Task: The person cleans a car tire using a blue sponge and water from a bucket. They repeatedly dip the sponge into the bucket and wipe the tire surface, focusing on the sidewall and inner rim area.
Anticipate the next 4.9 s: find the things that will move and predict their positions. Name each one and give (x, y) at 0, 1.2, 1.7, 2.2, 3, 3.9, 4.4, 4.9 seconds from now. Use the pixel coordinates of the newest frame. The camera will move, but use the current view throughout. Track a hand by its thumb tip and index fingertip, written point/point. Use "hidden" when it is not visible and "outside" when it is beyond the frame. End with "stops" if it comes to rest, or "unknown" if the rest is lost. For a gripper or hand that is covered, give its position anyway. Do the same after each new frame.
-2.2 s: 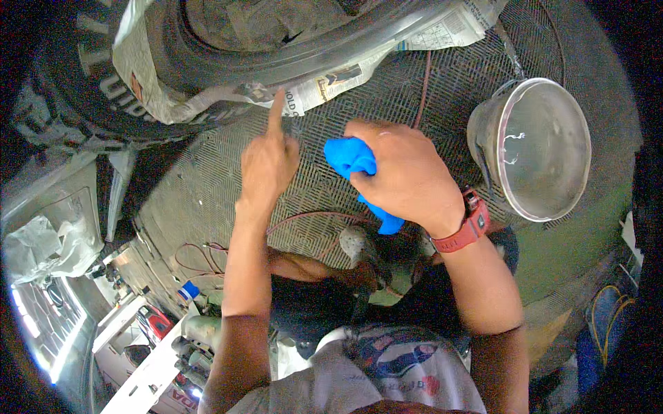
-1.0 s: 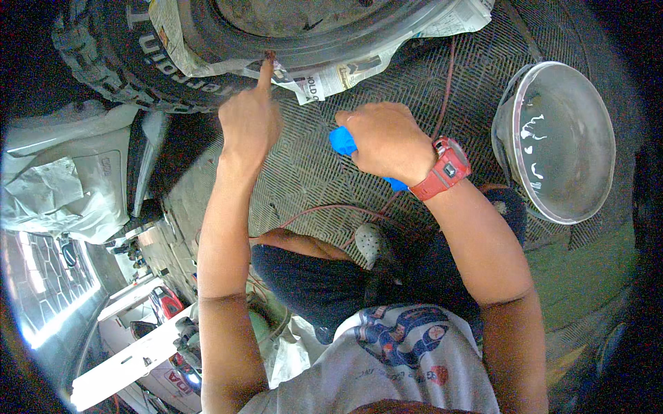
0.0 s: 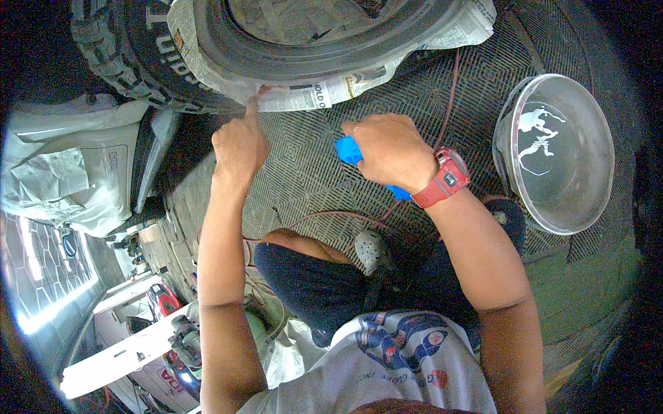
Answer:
blue sponge cloth: (351, 152) (414, 93) (421, 113) (383, 107) (404, 163) (385, 162) (374, 169) (388, 167)
right hand: (365, 155)/(355, 136) (410, 88)/(411, 68) (416, 102)/(417, 80) (363, 99)/(373, 79) (436, 59)/(429, 44) (534, 83)/(527, 68) (527, 166)/(534, 158) (522, 157)/(523, 154)

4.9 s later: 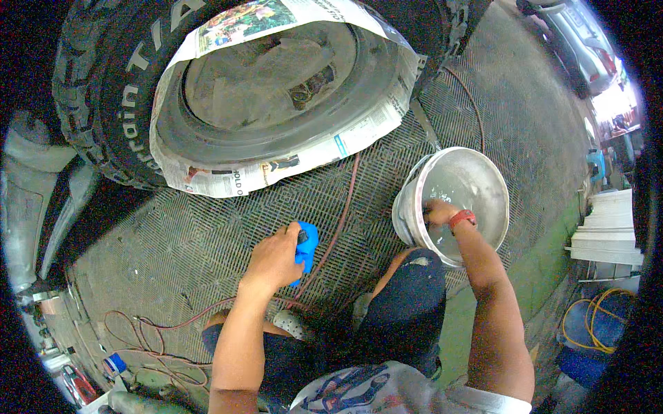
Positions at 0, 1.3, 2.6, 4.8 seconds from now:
blue sponge cloth: (307, 248) (317, 243) (319, 236) (330, 229)
dark sandpaper sheet with yellow-green back: hidden (447, 205) (472, 236) hidden
left hand: (298, 260)/(294, 234) (304, 253)/(305, 230) (309, 246)/(310, 221) (315, 242)/(315, 213)
right hand: (421, 218)/(421, 215) (442, 197)/(443, 201) (476, 233)/(475, 223) (481, 204)/(477, 195)

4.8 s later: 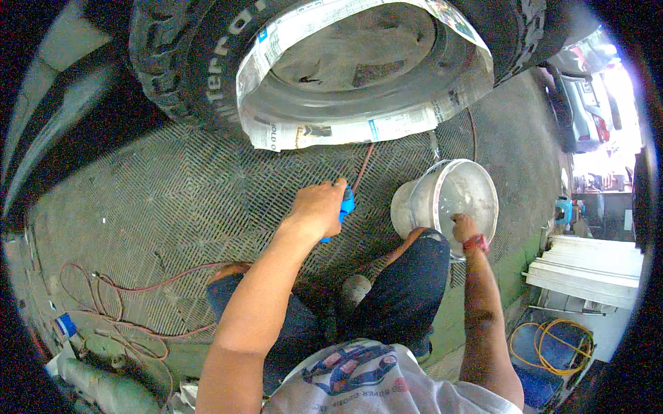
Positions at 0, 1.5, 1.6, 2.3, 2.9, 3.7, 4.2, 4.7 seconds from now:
blue sponge cloth: (345, 206) (261, 212) (261, 212) (262, 211) (263, 210) (272, 204) (308, 187) (300, 173)
dark sandpaper sheet with yellow-green back: hidden (306, 204) (306, 204) (306, 192) (305, 209) (302, 210) (321, 220) (323, 216)
left hand: (329, 217)/(332, 189) (256, 222)/(244, 184) (256, 222)/(244, 184) (257, 219)/(247, 185) (256, 218)/(248, 188) (263, 211)/(257, 184) (296, 186)/(298, 156) (292, 173)/(290, 142)
right hand: (457, 209)/(454, 201) (328, 180)/(297, 184) (329, 180)/(297, 184) (334, 187)/(315, 173) (317, 193)/(312, 195) (308, 210)/(308, 198) (332, 212)/(332, 211) (339, 212)/(337, 210)

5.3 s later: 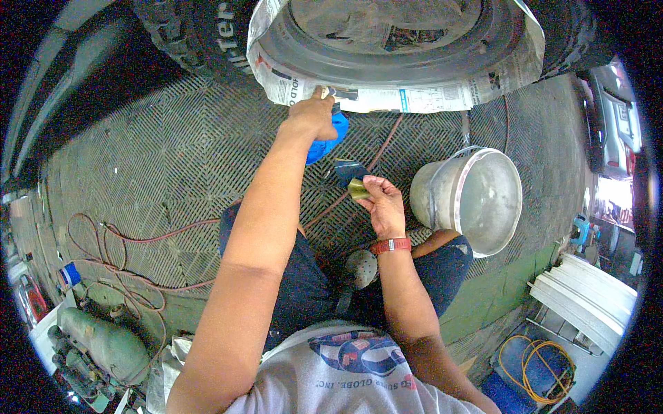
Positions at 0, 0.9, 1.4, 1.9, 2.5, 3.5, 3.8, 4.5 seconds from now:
blue sponge cloth: (330, 138) (315, 163) (298, 166) (297, 164) (301, 175) (320, 207) (312, 204) (305, 209)
dark sandpaper sheet with yellow-green back: (352, 178) (352, 178) (345, 179) (367, 178) (348, 160) (358, 154) (378, 177) (445, 73)
left hand: (324, 132)/(327, 96) (305, 157)/(308, 120) (291, 159)/(290, 121) (293, 159)/(290, 120) (295, 169)/(304, 134) (318, 202)/(345, 163) (307, 202)/(331, 163) (300, 207)/(323, 167)
right hand: (364, 180)/(366, 175) (362, 167)/(361, 171) (357, 166)/(356, 173) (395, 160)/(377, 173) (363, 164)/(369, 164) (381, 155)/(366, 154) (372, 172)/(381, 174) (434, 81)/(444, 68)

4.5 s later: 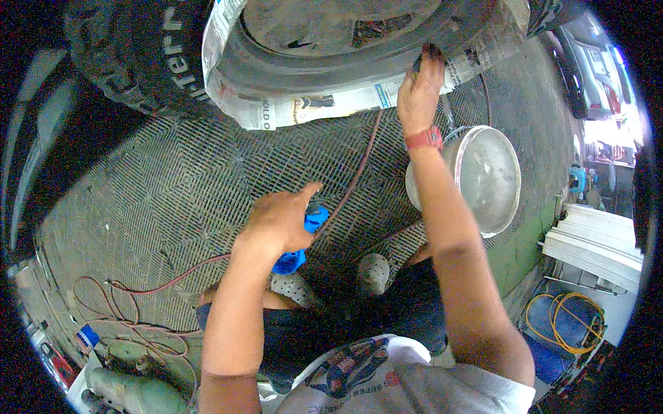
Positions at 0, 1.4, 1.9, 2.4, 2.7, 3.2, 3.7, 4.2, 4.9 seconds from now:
dark sandpaper sheet with yellow-green back: (423, 59) (342, 80) (412, 58) (335, 68) (242, 51) (346, 66) (298, 67) (294, 78) (423, 57)
left hand: (302, 231)/(317, 184) (299, 230)/(311, 188) (297, 235)/(308, 189) (294, 233)/(305, 191) (295, 235)/(302, 198) (295, 236)/(304, 193) (300, 238)/(309, 197) (299, 235)/(310, 191) (293, 234)/(303, 191)
right hand: (413, 70)/(421, 55) (333, 107)/(334, 85) (399, 85)/(400, 63) (321, 89)/(321, 73) (247, 82)/(246, 66) (329, 84)/(332, 82) (288, 87)/(285, 75) (290, 94)/(290, 85) (416, 80)/(413, 69)

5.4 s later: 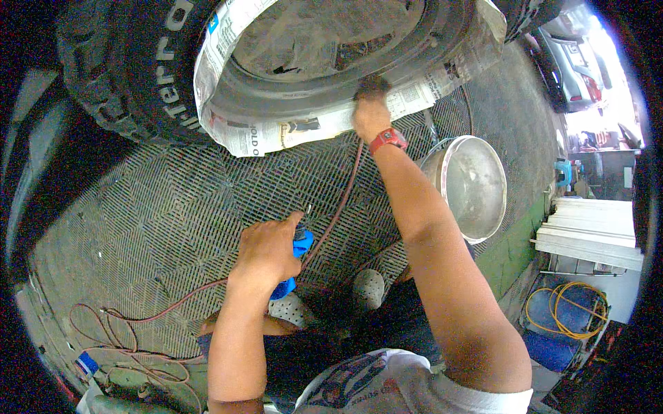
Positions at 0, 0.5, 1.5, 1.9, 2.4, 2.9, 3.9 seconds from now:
blue sponge cloth: (298, 252) (291, 260) (271, 269) (273, 276) (268, 288) (278, 272) (275, 266)
dark sandpaper sheet with yellow-green back: (371, 87) (367, 75) outside (435, 37) (230, 20) (440, 35) (233, 17)
left hand: (287, 259)/(294, 216) (282, 268)/(287, 225) (269, 279)/(261, 239) (269, 280)/(265, 239) (267, 281)/(256, 252) (275, 278)/(271, 236) (269, 276)/(270, 234)
right hand: (355, 106)/(356, 91) (350, 103)/(349, 86) outside (446, 19)/(445, 6) (228, 32)/(213, 21) (464, 25)/(462, 8) (210, 78)/(214, 10)

